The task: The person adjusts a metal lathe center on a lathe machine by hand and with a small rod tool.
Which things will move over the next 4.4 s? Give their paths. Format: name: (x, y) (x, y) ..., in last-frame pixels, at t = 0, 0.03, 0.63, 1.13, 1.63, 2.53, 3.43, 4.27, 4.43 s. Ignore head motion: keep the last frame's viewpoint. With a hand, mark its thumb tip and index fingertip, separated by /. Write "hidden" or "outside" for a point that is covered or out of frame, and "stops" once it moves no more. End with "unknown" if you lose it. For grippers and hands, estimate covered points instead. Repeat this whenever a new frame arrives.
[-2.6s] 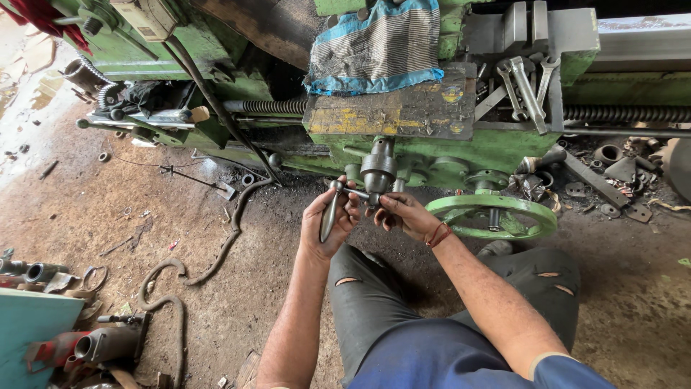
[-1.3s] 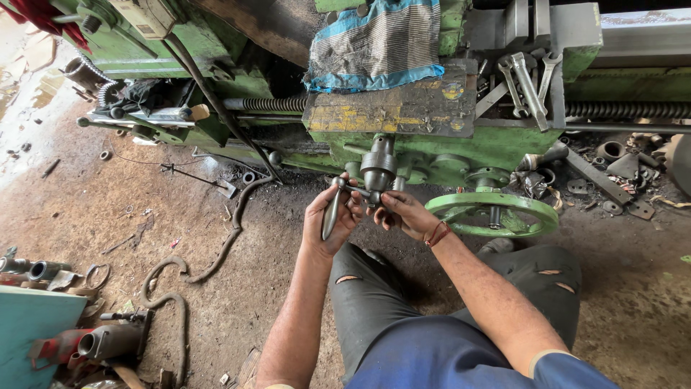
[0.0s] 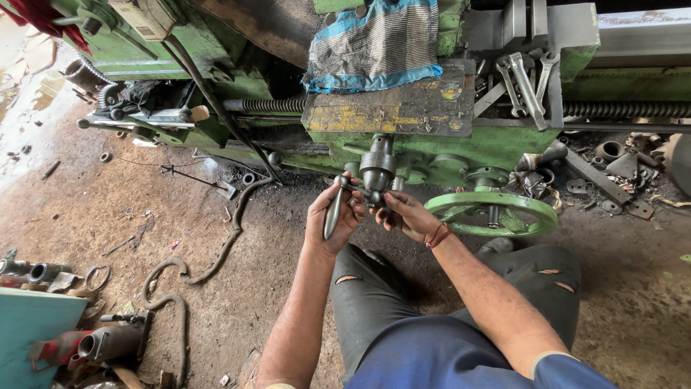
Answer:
left hand: (334, 185)/(347, 174) (334, 185)/(347, 174) (335, 183)/(347, 174) (337, 182)/(349, 175) (337, 181)/(349, 176) (331, 186)/(343, 184) (355, 203)/(378, 180) (364, 191)/(380, 190) (366, 192)/(379, 197)
right hand: (389, 195)/(377, 200) (390, 195)/(377, 200) (388, 197)/(377, 203) (388, 195)/(375, 202) (384, 194)/(378, 211) (347, 186)/(348, 169) (342, 182)/(344, 179) (347, 181)/(350, 185) (348, 181)/(351, 185)

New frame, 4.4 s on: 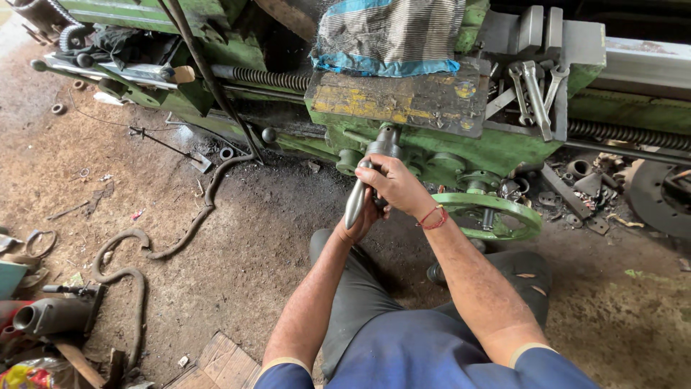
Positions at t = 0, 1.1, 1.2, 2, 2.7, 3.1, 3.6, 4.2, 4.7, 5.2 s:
steel ball crank handle with tapered grip: (362, 180) (370, 179) (369, 178) (373, 188) (374, 185) (376, 186) (377, 186) (379, 187) stops
right hand: (360, 172)/(360, 176) (369, 170)/(365, 178) (369, 170)/(363, 178) (362, 173)/(384, 190) (366, 170)/(381, 190) (367, 170)/(383, 192) (369, 171)/(383, 189) (372, 171)/(385, 191) stops

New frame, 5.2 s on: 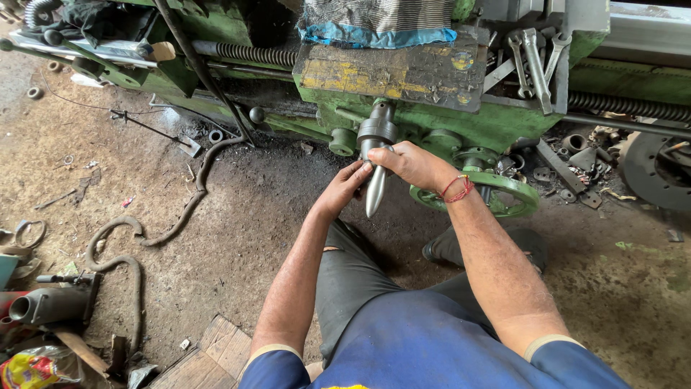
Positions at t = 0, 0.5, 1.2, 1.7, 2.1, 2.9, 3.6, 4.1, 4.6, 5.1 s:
steel ball crank handle with tapered grip: (380, 170) (382, 171) (383, 172) (386, 174) (388, 174) (390, 174) stops
right hand: (374, 153)/(377, 174) (376, 155)/(375, 174) (380, 158)/(380, 176) (383, 159)/(381, 176) (385, 159)/(382, 177) (389, 161)/(383, 184) (393, 163)/(383, 185) stops

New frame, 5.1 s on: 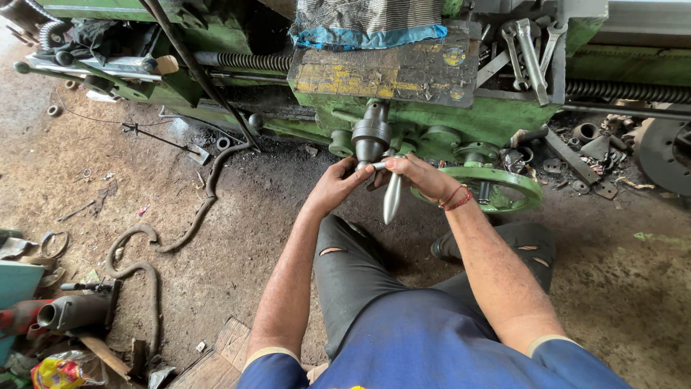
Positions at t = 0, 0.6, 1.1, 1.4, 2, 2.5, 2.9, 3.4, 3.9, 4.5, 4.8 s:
left hand: (370, 168)/(364, 166) (372, 170)/(364, 167) (373, 171)/(361, 167) (373, 172)/(362, 168) (374, 172)/(361, 169) (375, 170)/(355, 160) (376, 170)/(356, 163) (376, 171)/(353, 159) (375, 172)/(350, 161) stops
right hand: (391, 163)/(372, 174) (395, 166)/(372, 175) (398, 167)/(371, 175) (399, 167)/(372, 177) (399, 168)/(377, 181) (401, 170)/(379, 184) (402, 170)/(380, 183) (403, 171)/(382, 187) (402, 171)/(379, 184) stops

